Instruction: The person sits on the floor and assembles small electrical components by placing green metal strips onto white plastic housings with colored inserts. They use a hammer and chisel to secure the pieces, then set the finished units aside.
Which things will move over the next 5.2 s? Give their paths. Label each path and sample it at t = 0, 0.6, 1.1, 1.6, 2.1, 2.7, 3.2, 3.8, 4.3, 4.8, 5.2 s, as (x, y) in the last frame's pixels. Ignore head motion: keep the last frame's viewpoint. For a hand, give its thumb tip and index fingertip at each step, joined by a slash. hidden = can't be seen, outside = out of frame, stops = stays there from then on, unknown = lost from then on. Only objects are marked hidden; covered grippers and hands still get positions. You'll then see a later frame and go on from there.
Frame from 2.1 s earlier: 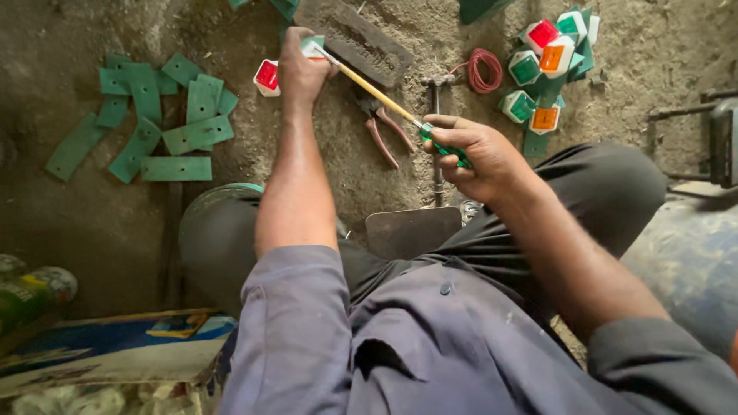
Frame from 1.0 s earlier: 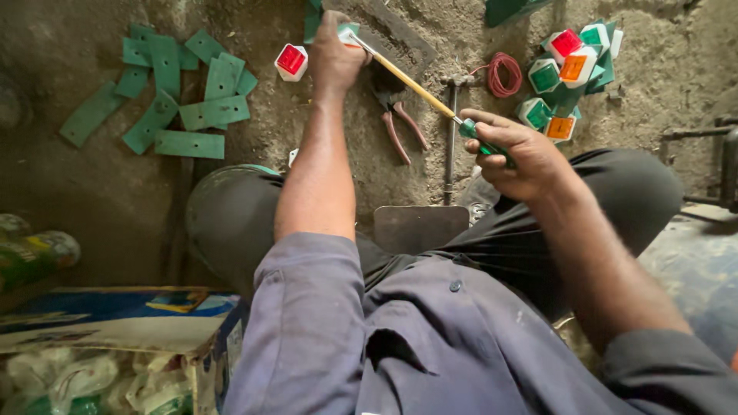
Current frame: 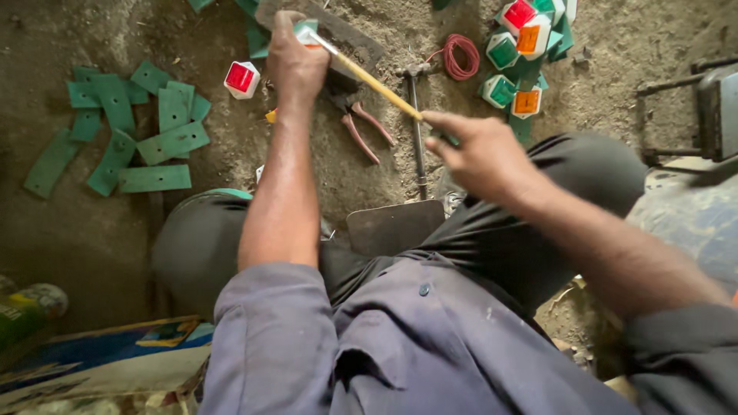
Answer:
long yellow screwdriver with green handle: (392, 97) (568, 52) (470, 148) (396, 127) stops
orange lamp on green strip: (308, 37) (396, 98) (470, 28) stops
red lamp in white housing: (241, 78) (241, 78) (241, 78) (241, 78) (214, 69) (234, 46) (278, 61) (307, 90) (313, 100) (304, 95) (331, 69)
green strip with holes: (173, 143) (173, 143) (173, 143) (173, 143) (173, 143) (173, 143) (173, 143) (173, 143) (119, 146) (247, 19) outside
left hand: (322, 37)/(298, 15) (425, 69)/(406, 65) (455, 30)/(437, 20) (311, 107)/(307, 108) (224, 86)/(199, 67) (226, 54)/(231, 39) (288, 76)/(266, 41) (262, 77)/(255, 78) (157, 121)/(147, 117) (226, 52)/(238, 28) (299, 44)/(312, 12)
right hand: (429, 142)/(423, 109) (592, 105)/(593, 83) (493, 169)/(489, 152) (434, 165)/(418, 141) (468, 67)/(456, 49) (292, 57)/(281, 24) (294, 48)/(284, 52) (312, 51)/(311, 56) (318, 67)/(313, 70) (309, 48)/(298, 52) (332, 5)/(325, 1)

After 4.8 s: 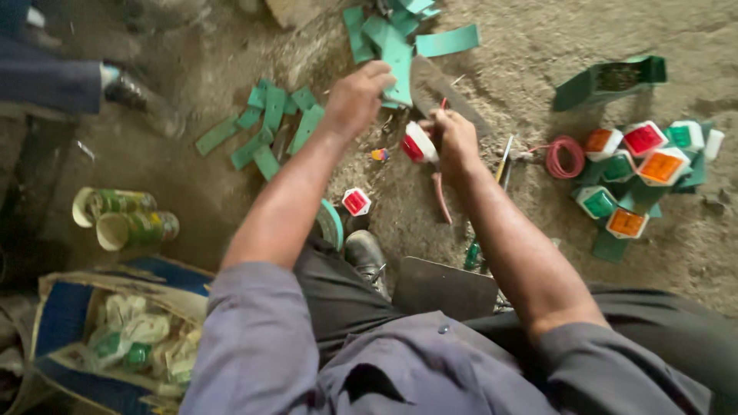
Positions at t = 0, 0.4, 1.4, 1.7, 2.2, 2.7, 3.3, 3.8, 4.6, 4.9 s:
red lamp in white housing: (417, 144) (449, 133) (435, 135) (438, 138) (427, 129) (422, 127) (432, 131) (430, 139) (423, 136) (427, 146)
green strip with holes: (397, 76) (456, 74) (467, 80) (474, 79) (487, 78) (452, 96) (447, 88) (443, 84) (442, 95) (449, 105)
left hand: (374, 94)/(390, 80) (428, 104)/(447, 85) (442, 99)/(440, 79) (453, 113)/(451, 116) (432, 93)/(435, 84) (433, 90)/(429, 86) (433, 87)/(425, 85) (438, 85)/(435, 84) (445, 94)/(438, 81) (454, 107)/(449, 87)
right hand: (439, 110)/(429, 110) (470, 84)/(466, 79) (473, 83)/(451, 76) (479, 82)/(458, 74) (482, 80)/(477, 70) (456, 102)/(449, 86) (451, 101)/(446, 78) (449, 100)/(444, 77) (452, 97)/(446, 86) (458, 98)/(456, 95)

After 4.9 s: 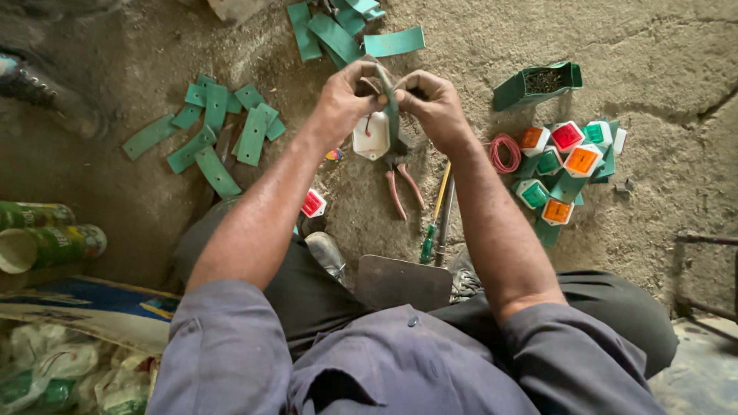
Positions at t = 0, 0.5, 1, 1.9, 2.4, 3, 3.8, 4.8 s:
red lamp in white housing: (371, 135) (400, 121) (393, 93) (392, 100) (400, 99) (396, 92) stops
green strip with holes: (390, 101) (407, 95) (385, 129) (374, 132) (379, 133) (381, 134) (376, 134) (381, 128)
left hand: (394, 100)/(388, 82) (392, 88)/(407, 99) (402, 98)/(398, 70) (393, 94)/(401, 75) (399, 103)/(400, 71) (403, 103)/(402, 71) (399, 103)/(397, 67) (397, 101)/(401, 77)
right hand: (397, 93)/(395, 91) (433, 78)/(424, 81) (407, 94)/(404, 87) (383, 129)/(399, 70) (377, 136)/(406, 62) (376, 125)/(408, 58) (371, 129)/(415, 53) (399, 123)/(391, 121)

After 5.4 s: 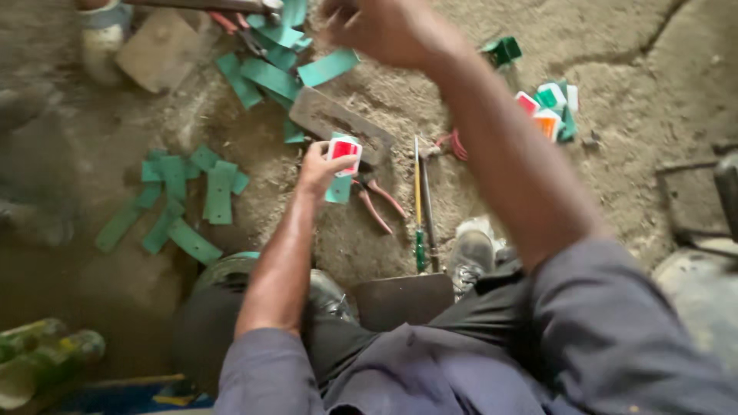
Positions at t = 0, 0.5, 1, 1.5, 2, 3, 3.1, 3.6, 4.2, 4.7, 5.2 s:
green strip with holes: (339, 184) (332, 189) (333, 191) (329, 191) (326, 195) (326, 197) (326, 198) (332, 193) (337, 196) (337, 192) (343, 193)
small hammer with dark handle: (428, 205) (428, 205) (428, 205) (428, 205) (428, 205) (428, 205) (428, 205) (426, 211) (427, 171) (394, 137) (392, 142)
small metal nail: hidden hidden hidden (464, 50) (356, 138) (345, 149) (345, 149) hidden hidden hidden hidden
left hand: (353, 158)/(341, 144) (349, 165)/(337, 148) (347, 170)/(336, 157) (343, 169)/(335, 158) (345, 167)/(330, 157) (346, 169)/(334, 159) (347, 169)/(334, 160) (348, 167)/(337, 158) stops
right hand: (331, 43)/(333, 28) (474, 73)/(476, 65) (484, 74)/(482, 69) (464, 60)/(463, 52) (358, 138)/(355, 131) (351, 152)/(345, 147) (351, 152)/(345, 147) (419, 182)/(430, 182) (419, 158)/(425, 154) (390, 143)/(388, 123) (387, 149)/(387, 125)

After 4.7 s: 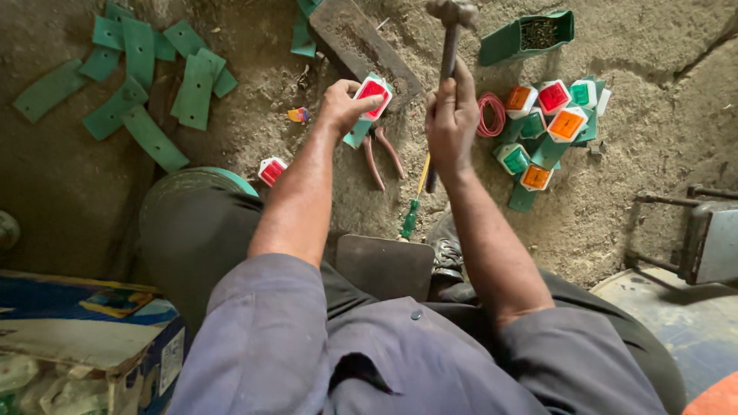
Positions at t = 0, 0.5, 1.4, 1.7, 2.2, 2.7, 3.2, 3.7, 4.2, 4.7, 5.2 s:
red lamp in white housing: (371, 98) (375, 101) (374, 100) (372, 104) (390, 87) (424, 91) (414, 93) (417, 101) (419, 102) (386, 83) (383, 85)
green strip with holes: (359, 129) (363, 133) (360, 133) (359, 134) (417, 108) (466, 98) (456, 87) (450, 83) (445, 72) (406, 55) (406, 59)
small hammer with dark handle: (444, 86) (443, 92) (416, 108) (437, 130) (432, 149) (428, 166) stops
left hand: (381, 101)/(365, 91) (382, 101)/(366, 94) (380, 99)/(365, 93) (377, 103)/(356, 81) (388, 84)/(388, 73) (418, 96)/(418, 74) (408, 94)/(408, 71) (415, 108)/(408, 86) (428, 104)/(426, 86) (395, 85)/(395, 79) (385, 89)/(378, 67)
right hand: (443, 92)/(445, 69) (437, 99)/(445, 71) (420, 104)/(425, 79) (433, 121)/(442, 106) (391, 135)/(410, 99) (432, 112)/(437, 84) (419, 115)/(414, 123) (467, 78)/(453, 74) (461, 65)/(449, 66) (528, 26)/(527, 24) (558, 17)/(559, 10)

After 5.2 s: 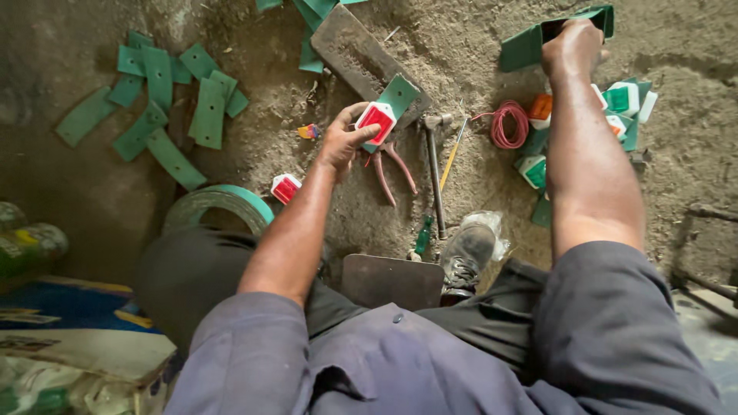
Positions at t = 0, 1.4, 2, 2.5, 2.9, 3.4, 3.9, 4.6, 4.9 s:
small hammer with dark handle: (435, 175) (435, 175) (435, 175) (440, 170) (435, 139) (420, 150) (422, 143) (420, 153) (449, 150)
left hand: (375, 128)/(370, 105) (380, 124)/(376, 108) (378, 124)/(372, 109) (379, 126)/(373, 119) stops
right hand: (557, 40)/(558, 33) (398, 107)/(400, 100) (398, 110)/(398, 100) (431, 162)/(442, 163) (431, 147)/(430, 142) (416, 142)/(422, 115) (413, 144)/(419, 116) (415, 145)/(426, 116) (438, 154)/(452, 130)

